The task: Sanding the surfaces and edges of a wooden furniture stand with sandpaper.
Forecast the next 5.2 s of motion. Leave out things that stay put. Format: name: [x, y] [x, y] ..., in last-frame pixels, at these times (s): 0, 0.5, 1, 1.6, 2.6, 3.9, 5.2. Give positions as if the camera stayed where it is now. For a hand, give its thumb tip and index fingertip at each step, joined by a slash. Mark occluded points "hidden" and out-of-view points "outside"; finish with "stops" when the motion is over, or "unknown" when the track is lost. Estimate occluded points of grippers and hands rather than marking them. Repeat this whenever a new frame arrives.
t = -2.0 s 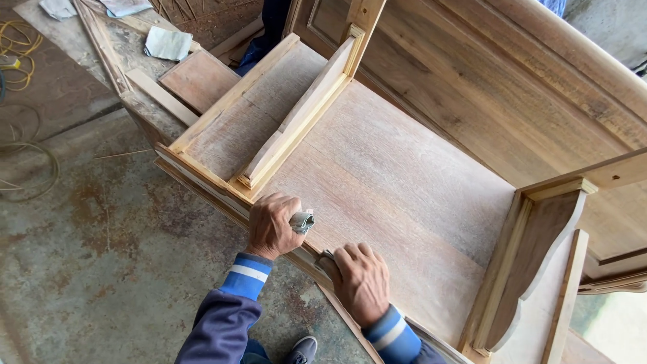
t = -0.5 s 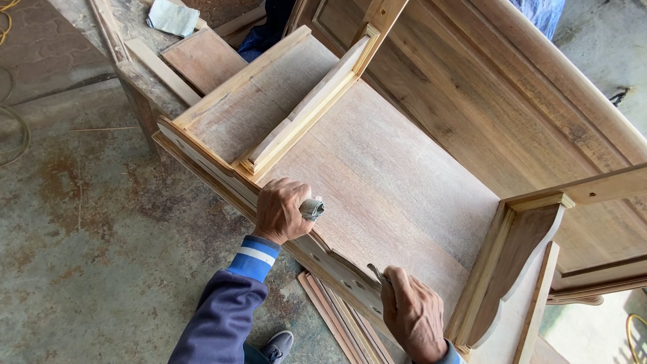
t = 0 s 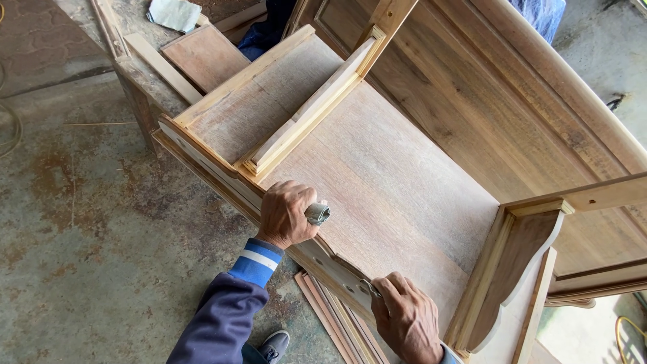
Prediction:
folded grey-white sandpaper: [372, 289] [376, 289] [357, 278] [337, 263] [361, 286] [420, 332] [424, 319]
left hand: [315, 207]/[307, 208] [323, 208]/[311, 208] [321, 217]/[312, 209] [324, 212]/[310, 212] [325, 210]/[311, 211] [324, 210]/[303, 211] [352, 283]/[381, 302]
right hand: [374, 290]/[375, 286] [379, 288]/[377, 285] [362, 282]/[364, 282] [344, 265]/[345, 270] [364, 290]/[368, 285] [413, 336]/[418, 336] [415, 324]/[436, 327]

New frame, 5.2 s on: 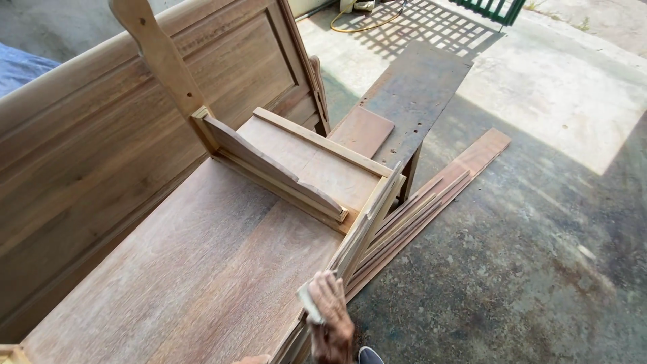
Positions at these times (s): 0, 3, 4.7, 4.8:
folded grey-white sandpaper: [310, 300] [292, 330] [339, 286] [368, 242]
left hand: [295, 347]/[309, 318] outside/[277, 360] unknown
right hand: [316, 309]/[316, 288] [297, 333]/[287, 319] [351, 278]/[342, 262] [362, 259]/[355, 243]

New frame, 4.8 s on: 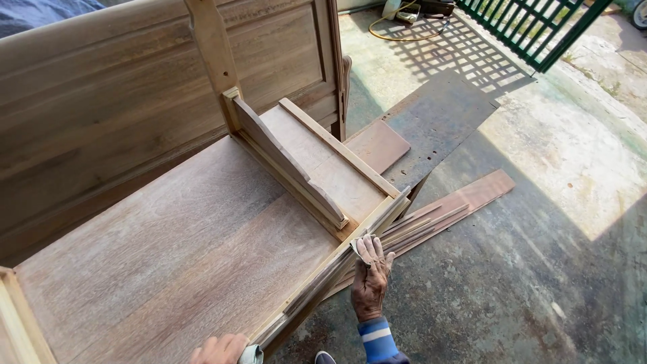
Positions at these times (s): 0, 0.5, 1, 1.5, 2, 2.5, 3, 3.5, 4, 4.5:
rolled pale green sandpaper: [252, 355] [247, 360] [249, 357] [247, 363] outside outside outside outside outside outside
folded grey-white sandpaper: [361, 250] [328, 281] [296, 318] [326, 288] [330, 289] [351, 262] [338, 282] [327, 296] [338, 281] [310, 317]
left hand: [252, 354]/[246, 339] [269, 343]/[239, 358] [273, 343]/[240, 358] [271, 339]/[237, 362] [271, 343]/[239, 360] [272, 345]/[240, 360] [266, 347]/[239, 358] [266, 352]/[239, 361] [270, 345]/[239, 362] [275, 344]/[240, 363]
right hand: [352, 265]/[348, 248] [340, 279]/[335, 261] [316, 304]/[304, 292] [337, 277]/[331, 265] [342, 285]/[329, 274] [350, 273]/[342, 260] [350, 275]/[344, 260] [347, 282]/[334, 272] [348, 282]/[341, 266] [319, 311]/[308, 297]

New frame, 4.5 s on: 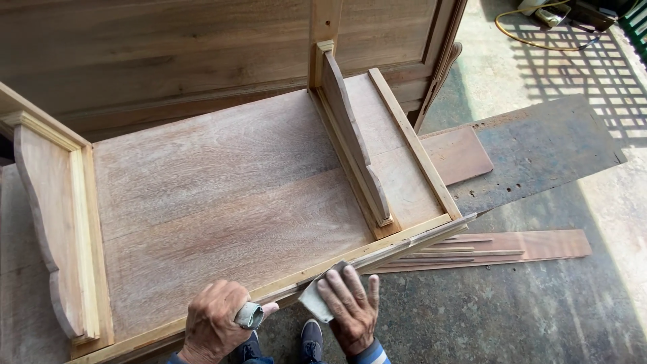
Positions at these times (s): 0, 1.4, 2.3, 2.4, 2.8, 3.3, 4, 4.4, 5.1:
rolled pale green sandpaper: [250, 315] [250, 317] [233, 304] [236, 307] [242, 316] [250, 311] [348, 269] [372, 260] [372, 265]
folded grey-white sandpaper: [317, 297] [326, 297] [336, 282] [393, 257] [348, 277] [382, 257] [403, 241] [410, 233] [459, 220]
left hand: [275, 305]/[239, 308] [276, 305]/[240, 308] [254, 307]/[224, 312] [251, 308]/[234, 298] [267, 303]/[238, 303] [272, 304]/[241, 305] [355, 266]/[339, 248] [373, 248]/[364, 249] [371, 254]/[364, 252]
right hand: [328, 295]/[323, 278] [341, 289]/[337, 275] [354, 278]/[354, 264] [389, 258]/[394, 245] [356, 272]/[359, 257] [356, 271]/[360, 256] [408, 251]/[413, 234] [421, 239]/[424, 221] [444, 234]/[453, 218]

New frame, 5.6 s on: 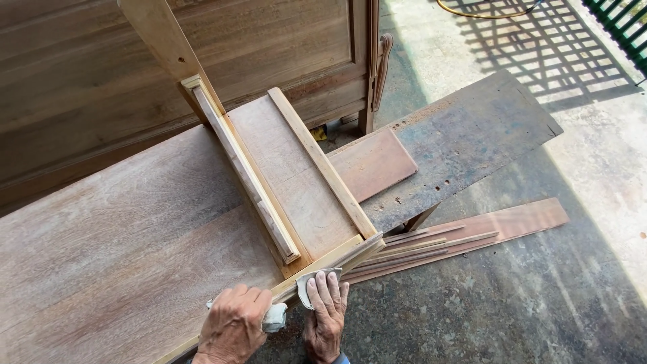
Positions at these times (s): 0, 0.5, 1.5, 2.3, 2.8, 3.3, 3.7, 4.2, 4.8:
folded grey-white sandpaper: [308, 287] [303, 286] [354, 256] [308, 275] [332, 264] [361, 245] [365, 247] [372, 241] [335, 265]
right hand: [320, 290]/[323, 274] [320, 290]/[313, 275] [352, 266]/[359, 251] [318, 285]/[315, 270] [339, 275]/[335, 263] [349, 263]/[350, 250] [352, 265]/[355, 254] [357, 258]/[361, 247] [342, 272]/[343, 262]

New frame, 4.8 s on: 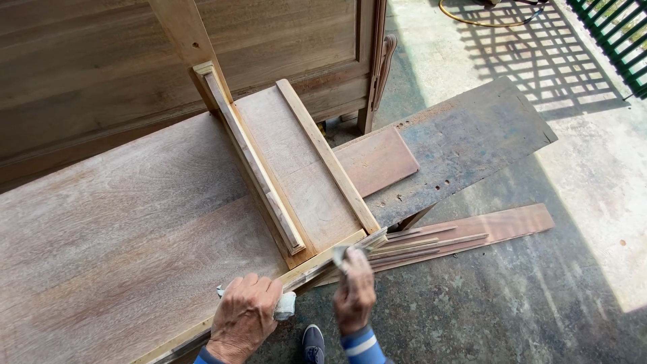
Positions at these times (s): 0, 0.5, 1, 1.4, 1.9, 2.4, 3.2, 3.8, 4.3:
rolled pale green sandpaper: [285, 305] [284, 304] [284, 303] [246, 280] [275, 310] [278, 310] outside outside outside
folded grey-white sandpaper: [342, 256] [371, 237] [335, 258] [352, 246] [349, 243] [350, 242] [345, 252] [250, 286] [218, 323]
left hand: [271, 291]/[268, 298] [279, 289]/[269, 299] [282, 289]/[269, 297] [253, 291]/[242, 263] [258, 317]/[257, 290] [262, 311]/[260, 288] outside outside/[128, 353] outside/[134, 346]
right hand: [349, 262]/[349, 253] [356, 255]/[360, 246] [341, 265]/[341, 258] [347, 259]/[351, 250] [345, 254]/[348, 253] [346, 253]/[349, 248] [342, 265]/[338, 250] [248, 308]/[250, 290] [214, 338]/[221, 323]

